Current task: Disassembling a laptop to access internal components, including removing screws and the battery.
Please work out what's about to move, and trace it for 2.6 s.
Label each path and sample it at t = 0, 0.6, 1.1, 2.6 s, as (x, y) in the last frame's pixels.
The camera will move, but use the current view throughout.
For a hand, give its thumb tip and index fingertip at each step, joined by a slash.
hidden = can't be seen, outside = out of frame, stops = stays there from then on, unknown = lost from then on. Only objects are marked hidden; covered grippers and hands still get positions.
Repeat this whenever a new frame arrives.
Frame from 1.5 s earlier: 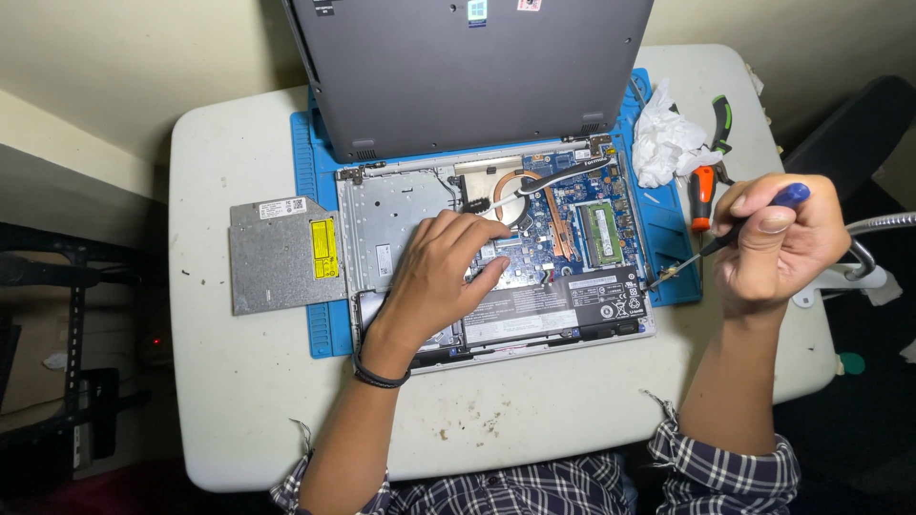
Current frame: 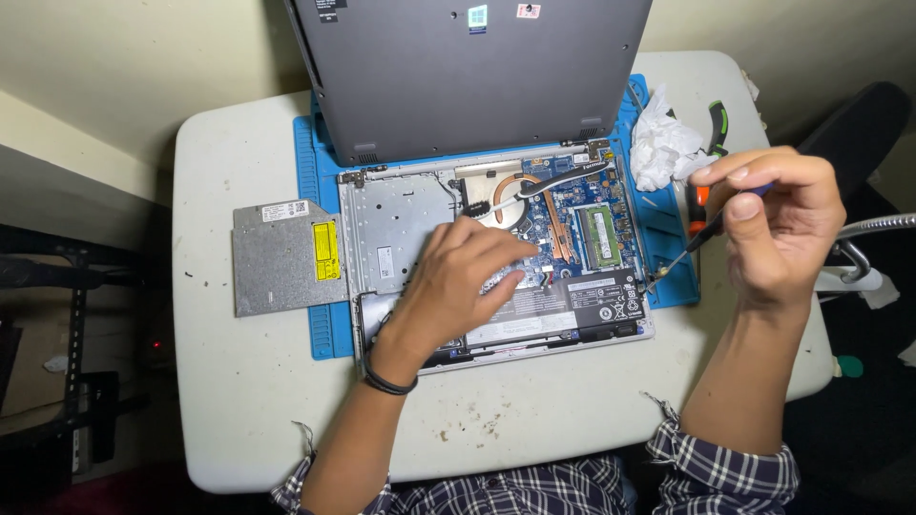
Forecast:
blue-handled screwdriver: (706, 235) (700, 233) (700, 237) (669, 220)
left hand: (518, 275)/(533, 253) (590, 308)/(615, 303) (587, 311)/(615, 304) (580, 310)/(615, 301)
right hand: (739, 198)/(746, 181) (725, 206)/(727, 177) (713, 207)/(728, 188) (682, 169)/(675, 146)

